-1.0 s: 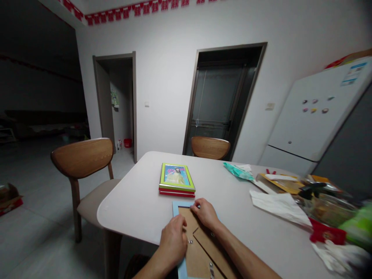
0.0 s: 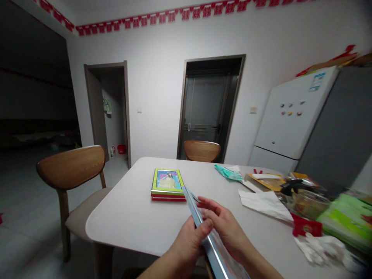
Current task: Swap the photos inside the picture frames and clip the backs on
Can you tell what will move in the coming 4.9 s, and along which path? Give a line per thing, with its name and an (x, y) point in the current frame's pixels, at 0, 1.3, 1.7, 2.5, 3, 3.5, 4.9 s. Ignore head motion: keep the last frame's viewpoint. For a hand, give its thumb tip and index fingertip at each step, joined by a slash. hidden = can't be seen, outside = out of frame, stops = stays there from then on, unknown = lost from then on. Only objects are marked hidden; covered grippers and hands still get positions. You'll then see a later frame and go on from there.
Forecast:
light blue picture frame: (206, 236) (221, 216) stops
lime green picture frame: (168, 181) (169, 181) (170, 184) (172, 223) (177, 231) (174, 234) (173, 230)
brown backing board of the green frame: hidden hidden hidden (174, 222) (177, 231) stops
left hand: (215, 224)/(213, 211) (165, 196)/(163, 185) (161, 201)/(163, 194) (167, 221)/(165, 201) (156, 231)/(155, 208) (155, 235)/(153, 211) (155, 238)/(154, 215)
right hand: (201, 207)/(196, 196) (223, 204)/(223, 198) (184, 185)/(183, 184) (178, 260)/(167, 235) (160, 274)/(150, 247) (192, 227)/(187, 223) (164, 216)/(164, 220)

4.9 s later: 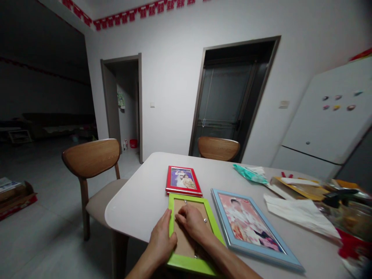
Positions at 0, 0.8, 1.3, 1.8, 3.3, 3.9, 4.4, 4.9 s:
lime green picture frame: (193, 231) (193, 231) (193, 231) (193, 231) (193, 231) (193, 231) (199, 231) (195, 221)
brown backing board of the green frame: (193, 231) (193, 231) (192, 232) (193, 228) (141, 218) stops
photo of a woman in a yellow dress with cream backing paper: hidden hidden hidden hidden (192, 219) (194, 226) (198, 230) (192, 217)
left hand: (171, 235)/(169, 211) (172, 234)/(171, 210) (177, 234)/(176, 213) (196, 268)/(193, 244) (170, 238)/(170, 216) (192, 267)/(187, 235) (192, 256)/(186, 227) (211, 243)/(208, 211)
right hand: (180, 213)/(180, 217) (199, 238)/(189, 229) (197, 239)/(193, 231) (202, 232)/(195, 218) (190, 245)/(184, 241) (204, 242)/(200, 239) (218, 222)/(215, 207) (210, 206)/(209, 189)

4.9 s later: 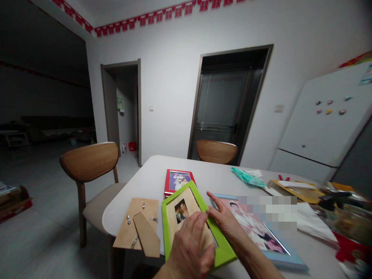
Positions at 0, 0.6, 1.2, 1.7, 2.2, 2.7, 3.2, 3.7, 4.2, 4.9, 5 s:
lime green picture frame: (192, 225) (198, 236) stops
photo of a woman in a yellow dress with cream backing paper: (189, 221) (155, 218) (156, 218) (166, 208) (192, 233) (216, 236) (210, 236) (202, 233) (197, 230) (194, 234) (195, 235)
left hand: (208, 247)/(205, 215) (144, 228)/(143, 210) (146, 218)/(146, 211) (150, 223)/(147, 202) (178, 244)/(176, 220) (201, 254)/(209, 250) (180, 247)/(179, 228) (196, 271)/(188, 234) (191, 259)/(183, 225) outside/(186, 242) outside/(193, 250)
right hand: (207, 209)/(207, 192) (222, 232)/(216, 214) (215, 232)/(209, 220) (189, 227)/(180, 225) (201, 221)/(189, 218) (205, 212)/(192, 207) (218, 213)/(218, 219) (208, 214)/(199, 214) (204, 215)/(201, 210) (188, 215)/(187, 211) (188, 217)/(188, 216)

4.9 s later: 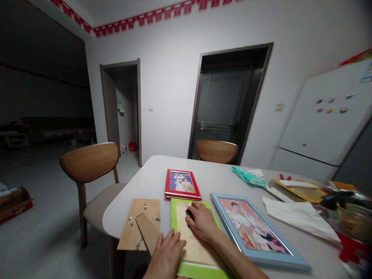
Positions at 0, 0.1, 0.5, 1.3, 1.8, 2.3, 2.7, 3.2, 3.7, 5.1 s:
brown backing board of the green frame: (141, 223) (141, 223) (143, 223) (187, 231) (198, 235) (197, 234) (196, 232) (196, 236) stops
left hand: outside/(187, 243) outside/(194, 251) (134, 262)/(140, 229) (177, 256)/(180, 238) outside/(194, 251) outside/(192, 263) outside/(189, 263) outside/(188, 256) outside/(188, 261) outside/(187, 247)
right hand: (189, 215)/(188, 211) (189, 217)/(189, 216) (180, 224)/(179, 221) (205, 248)/(195, 231) (211, 253)/(203, 241) (205, 259)/(201, 261) (206, 262)/(199, 267) (185, 227)/(183, 232) (189, 228)/(186, 228) (189, 206)/(190, 208)

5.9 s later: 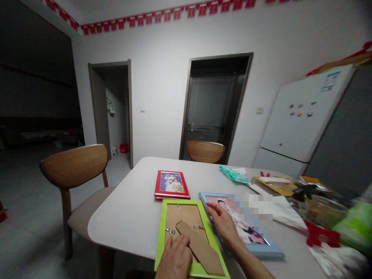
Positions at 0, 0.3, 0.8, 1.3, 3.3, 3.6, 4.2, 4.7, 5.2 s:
lime green picture frame: (187, 235) (202, 212) (240, 218) (233, 220) (228, 212) stops
red picture frame: (171, 183) (171, 183) (171, 183) (171, 183) (177, 235) (176, 232) stops
photo of a woman in a yellow dress with cream backing paper: hidden hidden (239, 216) (233, 219) (228, 211) stops
left hand: outside/(195, 260) (207, 233)/(199, 220) (227, 235)/(220, 211) (230, 257)/(216, 218) (156, 244)/(155, 217) (156, 242)/(155, 216) (155, 243)/(157, 218) stops
right hand: (207, 207)/(203, 205) (203, 224)/(195, 216) (252, 208)/(250, 201) (249, 216)/(242, 210) (165, 271)/(159, 262) (191, 228)/(187, 229) (166, 223)/(165, 227) (174, 234)/(168, 232) (177, 253)/(172, 251)

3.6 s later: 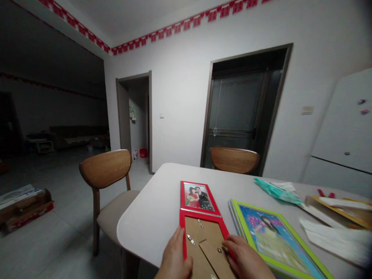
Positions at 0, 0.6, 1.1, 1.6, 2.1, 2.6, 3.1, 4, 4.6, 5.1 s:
red picture frame: (207, 252) (208, 252) (208, 252) (208, 252) (208, 252) (208, 252) (208, 252) (208, 252) (212, 258) (224, 253)
brown backing board of the red frame: (207, 251) (205, 252) (205, 252) (205, 252) (205, 252) (205, 252) (212, 256) (161, 230) (159, 234) (159, 234)
purple wedding photo with cream backing paper: (198, 193) (198, 193) (198, 193) (198, 193) (198, 193) (198, 193) (198, 193) (198, 193) (198, 193) (216, 245)
left hand: (185, 259)/(181, 228) (183, 260)/(183, 231) (185, 260)/(185, 230) (184, 258)/(185, 230) (185, 257)/(185, 230) (187, 255)/(186, 229) (188, 256)/(186, 230) (145, 222)/(143, 220) outside/(199, 250) outside/(220, 240)
right hand: (226, 251)/(219, 250) (194, 239)/(193, 243) (205, 254)/(197, 250) outside/(205, 275) (206, 251)/(203, 244) (198, 222)/(196, 222) (213, 260)/(205, 239) (236, 245)/(232, 245) (234, 257)/(229, 237) (239, 240)/(236, 219)

